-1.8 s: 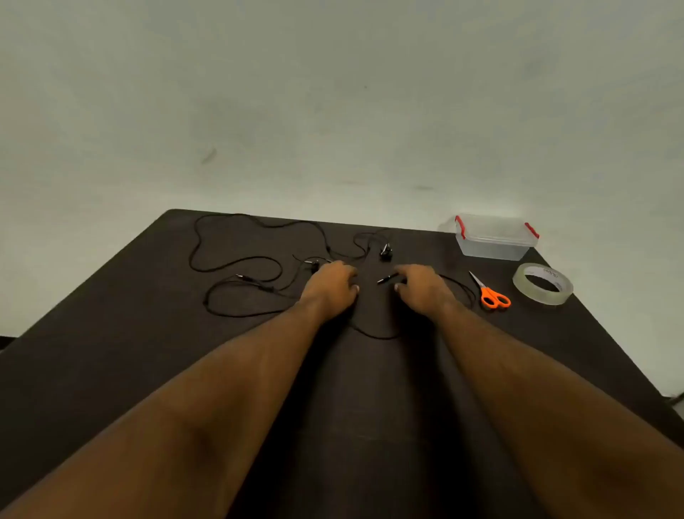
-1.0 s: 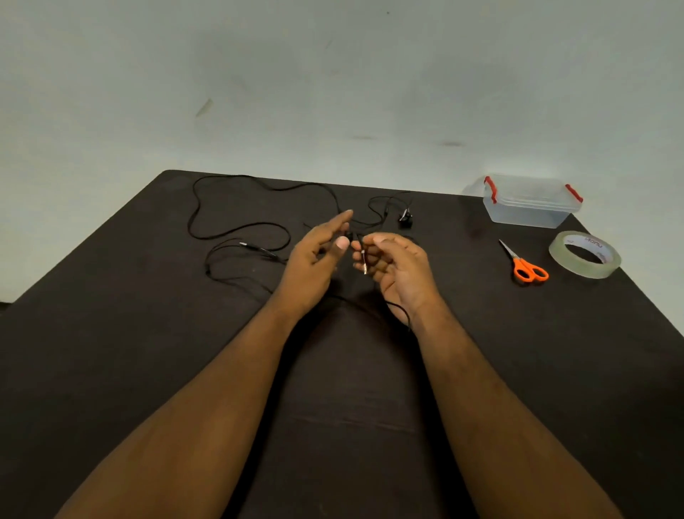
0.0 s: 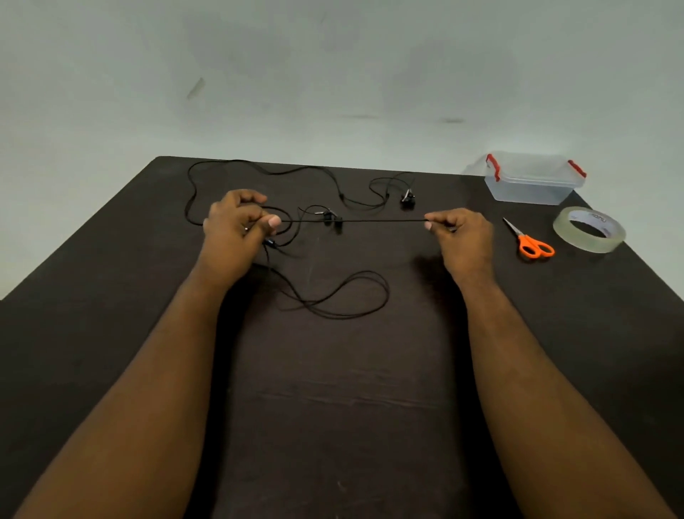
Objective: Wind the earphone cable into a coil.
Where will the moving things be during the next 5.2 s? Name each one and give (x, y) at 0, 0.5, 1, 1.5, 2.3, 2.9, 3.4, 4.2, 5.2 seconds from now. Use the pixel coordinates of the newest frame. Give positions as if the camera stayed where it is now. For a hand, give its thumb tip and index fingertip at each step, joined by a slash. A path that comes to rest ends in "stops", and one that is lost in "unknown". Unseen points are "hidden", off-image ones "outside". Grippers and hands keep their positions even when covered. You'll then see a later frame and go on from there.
black wired earphones: (321, 300) (325, 300) (325, 298) (333, 206) (296, 297) (350, 177) (330, 187) (340, 172) (332, 169)
left hand: (273, 217)/(271, 229) (327, 222)/(322, 233) (330, 235)/(330, 241) (282, 200)/(280, 206) (342, 204)/(339, 216) (283, 168)/(280, 176) (298, 166)/(295, 173) (248, 164)/(246, 173) (315, 160)/(305, 171)
right hand: (428, 223)/(426, 215) (353, 230)/(357, 196) (358, 228)/(356, 229) (437, 206)/(435, 204) (351, 215)/(344, 212) (456, 187)/(452, 186) (363, 194)/(375, 147) (445, 169)/(441, 181) (347, 173)/(345, 171)

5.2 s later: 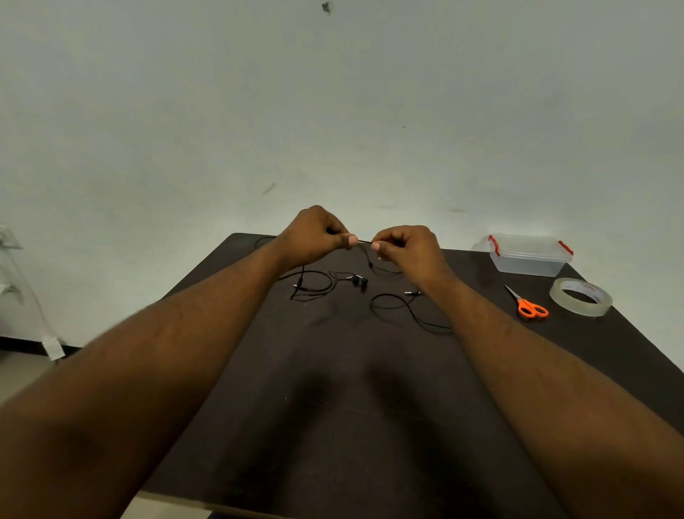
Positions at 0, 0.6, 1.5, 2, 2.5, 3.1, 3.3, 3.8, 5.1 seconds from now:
black wired earphones: (367, 243) (380, 238) (368, 274) (387, 235) (395, 245) (393, 261) (373, 261) (385, 260) (377, 267)
left hand: (355, 237)/(348, 244) (317, 236)/(316, 239) (358, 246)/(357, 251) (337, 242)/(333, 251) (282, 252)/(283, 259) (282, 263)/(280, 251) (355, 254)/(356, 240) (346, 256)/(345, 259) (366, 261)/(366, 266)
right hand: (376, 246)/(374, 244) (439, 237)/(433, 239) (365, 248)/(365, 251) (423, 233)/(425, 237) (452, 243)/(453, 248) (416, 257)/(418, 263) (383, 259)/(384, 264) (398, 260)/(401, 263) (386, 270)/(386, 270)

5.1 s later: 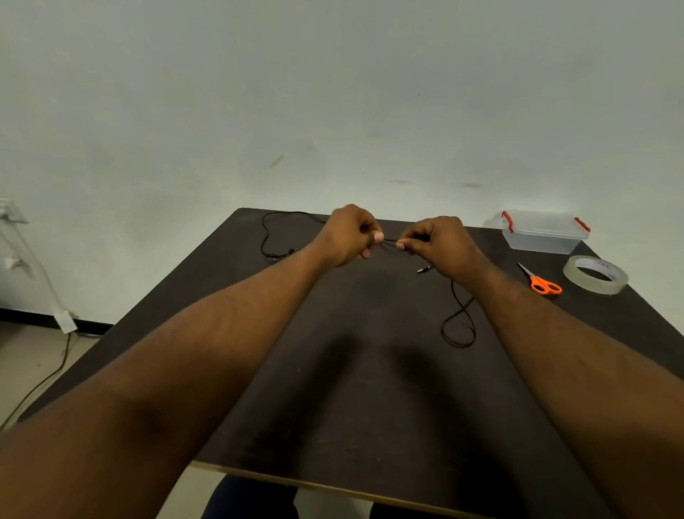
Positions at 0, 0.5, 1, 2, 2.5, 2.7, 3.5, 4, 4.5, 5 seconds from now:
black wired earphones: (390, 241) (349, 235) (361, 311) (318, 232) (339, 272) (329, 267) (304, 274) (310, 283) (298, 287) (306, 284)
left hand: (379, 235)/(378, 240) (263, 225)/(262, 230) (389, 238)/(389, 229) (269, 234)/(267, 234) (369, 235)/(370, 236) (357, 227)/(361, 231) (303, 208)/(312, 212) (366, 238)/(365, 247) (370, 241)/(369, 248) (389, 217)/(393, 227)
right hand: (399, 244)/(399, 244) (445, 244)/(446, 246) (410, 246)/(410, 248) (412, 235)/(416, 237) (376, 234)/(383, 236) (384, 243)/(389, 245) (397, 274)/(394, 288) (389, 174)/(376, 167) (387, 253)/(387, 259) (389, 242)/(369, 239)

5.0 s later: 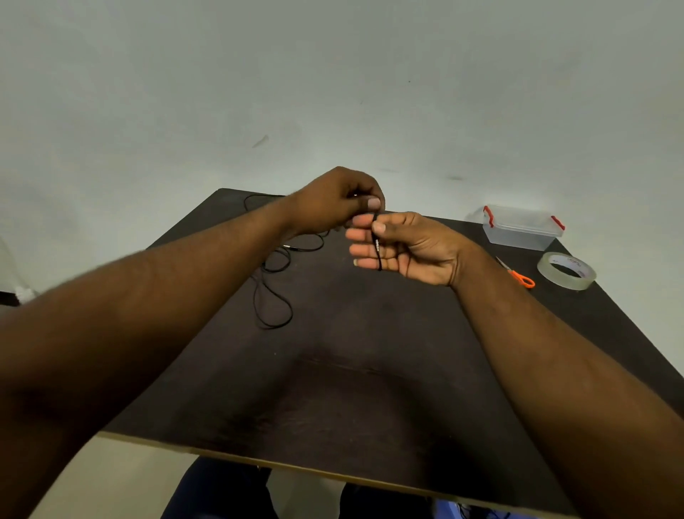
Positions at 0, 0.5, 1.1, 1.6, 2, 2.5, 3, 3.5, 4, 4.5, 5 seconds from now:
black wired earphones: (286, 268) (325, 288) (290, 271) (369, 228) (365, 256) (360, 251) (380, 214) (367, 261) (373, 247) (373, 245) (375, 275)
left hand: (373, 203)/(377, 213) (367, 238)/(369, 249) (356, 235)/(358, 235) (364, 255)/(369, 261) (351, 248)/(348, 256) (359, 215)/(357, 221) (362, 254)/(368, 261) (350, 251)/(350, 251) (355, 253)/(364, 255) (367, 266)/(359, 271) (367, 239)/(371, 248)
right hand: (372, 228)/(353, 224) (392, 185)/(387, 173) (360, 266)/(367, 279) (363, 205)/(361, 196) (375, 266)/(383, 272) (359, 260)/(350, 263) (381, 196)/(374, 186) (369, 270)/(394, 283) (370, 232)/(350, 222) (371, 252)/(383, 271) (367, 262)/(349, 264)

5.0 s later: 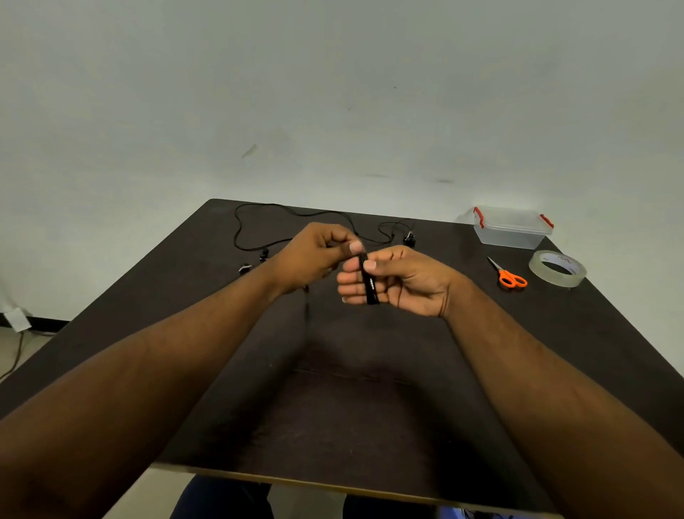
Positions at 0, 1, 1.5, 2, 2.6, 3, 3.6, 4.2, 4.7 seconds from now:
black wired earphones: (369, 281) (361, 258) (359, 293) (368, 232) (360, 269) (368, 309) (374, 317) (364, 317) (358, 320)
left hand: (359, 246)/(363, 255) (347, 264)/(345, 276) (332, 239)/(326, 245) (358, 254)/(361, 270) (358, 278)/(356, 273) (354, 300)/(365, 284) (360, 316)/(368, 302) (356, 306)/(355, 306) (354, 303)/(356, 299)
right hand: (359, 268)/(341, 271) (367, 262)/(390, 278) (358, 302)/(352, 308) (376, 212)/(351, 207) (365, 263)/(371, 280) (363, 303)/(357, 316) (362, 314)/(355, 324) (357, 299)/(357, 302) (362, 310)/(356, 313)

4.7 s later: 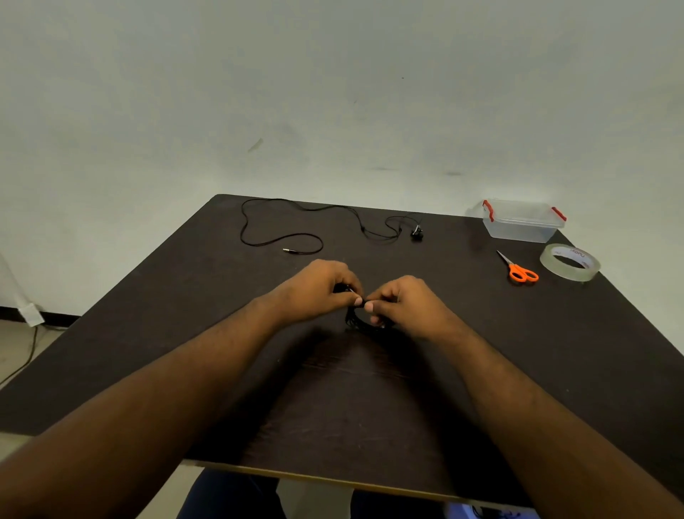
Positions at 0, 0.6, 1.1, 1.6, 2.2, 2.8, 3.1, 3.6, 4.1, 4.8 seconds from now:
black wired earphones: (366, 316) (377, 320) (372, 313) (364, 299) (361, 296) (363, 293) (357, 301) (378, 304) (389, 312) (391, 314)
left hand: (361, 298)/(364, 295) (363, 301)/(378, 285) (367, 301)/(373, 269) (364, 281)/(373, 284) (361, 285)/(347, 244) (359, 277)/(358, 252) (357, 292)/(373, 272) (369, 299)/(368, 288) (371, 303)/(393, 290) (379, 312)/(387, 299)
right hand: (369, 305)/(363, 309) (369, 301)/(368, 310) (365, 296)/(372, 303) (360, 276)/(362, 286) (361, 273)/(360, 286) (367, 271)/(360, 264) (361, 281)/(353, 274) (385, 288)/(381, 300) (398, 302)/(401, 312) (398, 306)/(389, 303)

